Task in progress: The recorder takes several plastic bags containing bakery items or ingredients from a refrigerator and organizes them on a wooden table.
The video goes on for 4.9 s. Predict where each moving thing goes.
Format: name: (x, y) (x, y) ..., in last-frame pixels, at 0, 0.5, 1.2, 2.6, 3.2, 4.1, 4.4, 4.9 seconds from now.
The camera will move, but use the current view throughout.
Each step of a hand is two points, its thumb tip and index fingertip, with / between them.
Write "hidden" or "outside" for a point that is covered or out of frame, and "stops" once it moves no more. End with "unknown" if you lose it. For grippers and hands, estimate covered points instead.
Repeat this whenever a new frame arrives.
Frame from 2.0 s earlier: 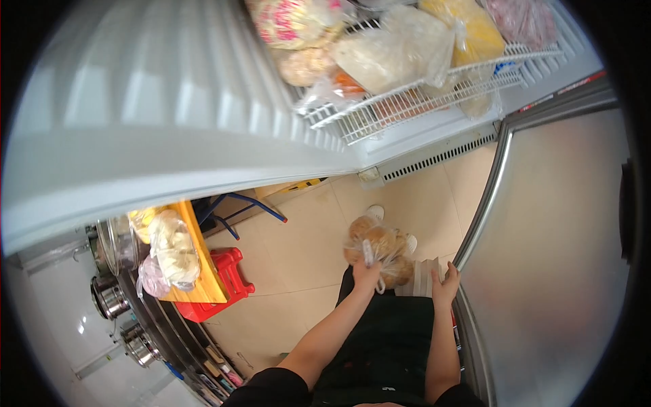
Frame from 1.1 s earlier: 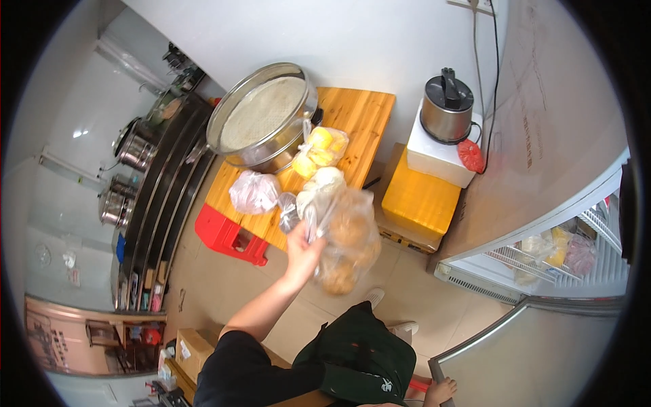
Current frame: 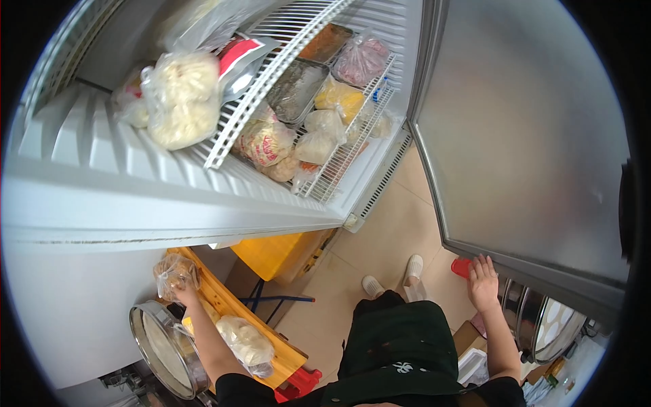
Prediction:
refrigerator door: (524, 142) (513, 164) (477, 169) (461, 161) (454, 168) (469, 169) stops
small clear bag of brown buns: hidden hidden hidden hidden (388, 217) (438, 251) (441, 256) (446, 255)
left hand: (188, 280)/(177, 281) (361, 270)/(358, 264) (353, 144)/(345, 148) (336, 156)/(333, 155) (373, 230)/(371, 227) (430, 257)/(429, 248) (433, 262)/(429, 251) (447, 273)/(434, 251)
right hand: (471, 278)/(474, 264) (469, 281)/(470, 269) (482, 273)/(483, 259) (483, 259)/(483, 252) (465, 249)/(468, 236) (453, 270)/(452, 237) (459, 274)/(454, 242) (461, 274)/(460, 244)

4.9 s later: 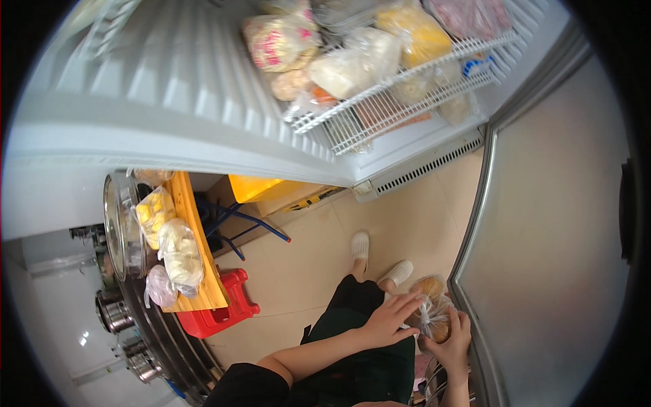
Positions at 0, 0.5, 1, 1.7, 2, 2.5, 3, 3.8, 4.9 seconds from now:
small clear bag of brown buns: (431, 308) (395, 333) (333, 347) (263, 325) (249, 328) (250, 352) (237, 338) (175, 396) (564, 275)
left hand: (417, 329)/(422, 296) (387, 349)/(394, 336) (314, 359)/(311, 353) (256, 341)/(253, 339) (249, 347)/(247, 344) (253, 368)/(260, 365) (236, 352)/(233, 348) (161, 392)/(128, 377) unknown
right hand: (429, 339)/(454, 308) (399, 361)/(416, 325) (404, 366)/(462, 360) (343, 383)/(327, 378) (315, 347)/(304, 342) (317, 282)/(319, 274) (348, 332)/(357, 326) (179, 393)/(159, 357) (545, 307)/(565, 257)

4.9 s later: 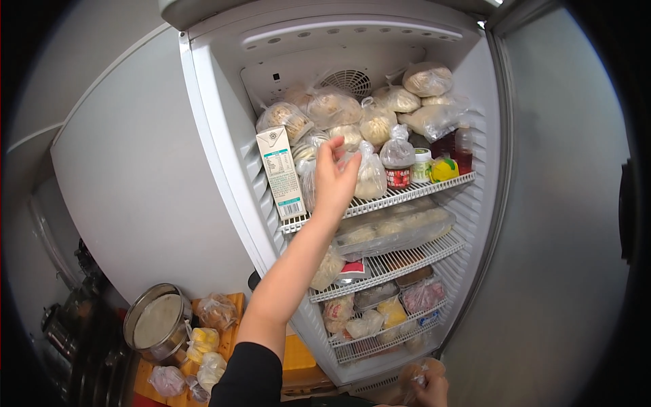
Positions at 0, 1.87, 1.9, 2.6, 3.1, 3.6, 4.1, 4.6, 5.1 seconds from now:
small clear bag of brown buns: (419, 376) (425, 374) (424, 374) (414, 380) (409, 384) (398, 397) outside outside (402, 404)
small bag of speckled buns: (284, 120) (292, 75) (295, 74) (356, 134) (339, 207) (263, 370) (183, 362) stops
left hand: (359, 158)/(344, 142) (259, 50)/(257, 60) (259, 47)/(258, 57) (316, 114)/(320, 120) (295, 180)/(300, 187) (260, 370)/(257, 370) (173, 356)/(174, 359) (181, 361)/(179, 360) (300, 283)/(298, 275)
right hand: (412, 383)/(421, 374) (429, 372)/(425, 378) (429, 373)/(425, 378) (410, 381)/(417, 372) (407, 386)/(413, 380) (405, 396)/(410, 392) outside/(418, 404) outside/(416, 406) (410, 405)/(415, 398)

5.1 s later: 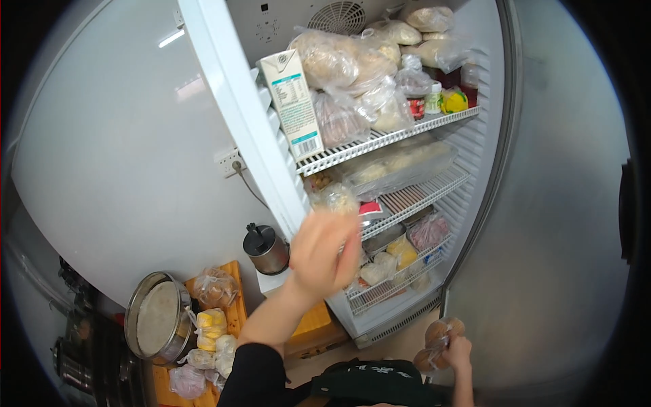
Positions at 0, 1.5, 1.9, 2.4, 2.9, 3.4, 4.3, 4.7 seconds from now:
small clear bag of brown buns: (437, 345) (453, 333) (446, 338) (446, 322) (460, 312) (472, 302) (476, 302) hidden
large clear bag of beige buns: (331, 57) (346, 29) (426, 162) (399, 339) (405, 360) (435, 328) (439, 308) hidden
left hand: (350, 232)/(353, 222) (335, 42)/(328, 44) (400, 188)/(397, 175) (377, 331)/(384, 324) (432, 339)/(443, 325) (497, 254)/(499, 243) (399, 31)/(386, 23) (443, 19)/(426, 0)
right hand: (445, 345)/(448, 337) (450, 340)/(455, 334) (442, 344)/(447, 338) (455, 323)/(456, 316) (423, 346)/(424, 326) (458, 325)/(455, 321) (459, 313)/(460, 306) unknown

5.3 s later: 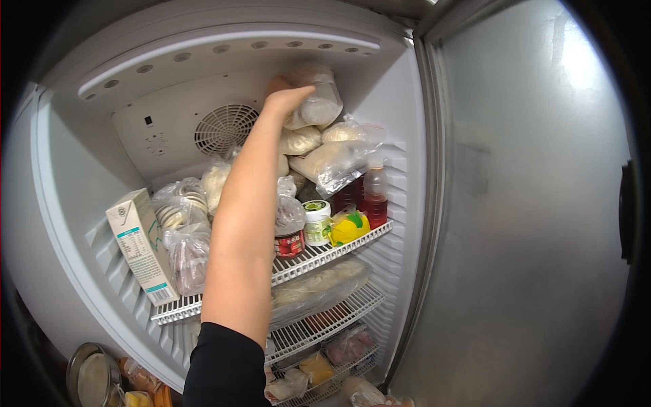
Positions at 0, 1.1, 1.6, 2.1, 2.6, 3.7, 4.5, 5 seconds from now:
large clear bag of beige buns: hidden (346, 405) outside outside outside outside outside outside
bag of round wholegrain buns: (313, 98) (334, 129) outside outside outside outside outside hidden
left hand: (319, 96)/(302, 92) (325, 90)/(318, 97) (287, 405)/(274, 399) outside outside unknown

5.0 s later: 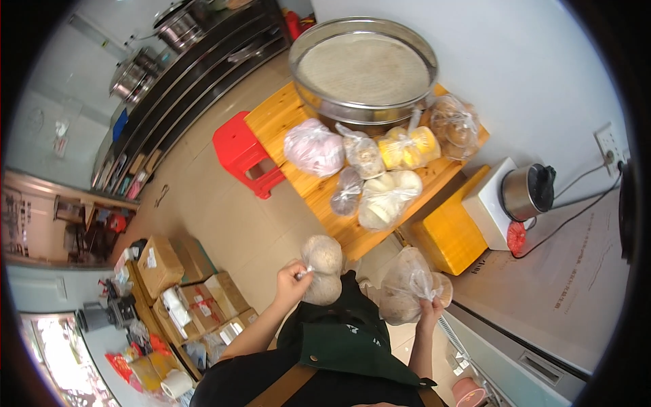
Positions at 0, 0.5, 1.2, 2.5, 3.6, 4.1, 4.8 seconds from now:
small clear bag of brown buns: (439, 290) (420, 248) (364, 230) (350, 165) (324, 175) (335, 170) (314, 145)
large clear bag of beige buns: (407, 286) (379, 267) (323, 229) (310, 167) (289, 169) (291, 182) (280, 170)
bag of round wholegrain buns: (321, 270) (256, 177) (277, 120) (268, 113) stops
round steel steamer tray with liner: (364, 67) (364, 67) (364, 67) (361, 68) (354, 53) (226, 33) (157, 108)
left hand: (311, 274)/(305, 278) (246, 173)/(244, 180) (277, 116)/(273, 122) (305, 71)/(310, 78) (297, 57)/(303, 60) (180, 81)/(192, 79) (144, 160)/(155, 161)
right hand: (423, 301)/(423, 292) (407, 281)/(404, 277) (340, 248)/(343, 240) (323, 182)/(322, 186) (295, 189)/(294, 194) (306, 195)/(309, 204) (300, 172)/(302, 176)

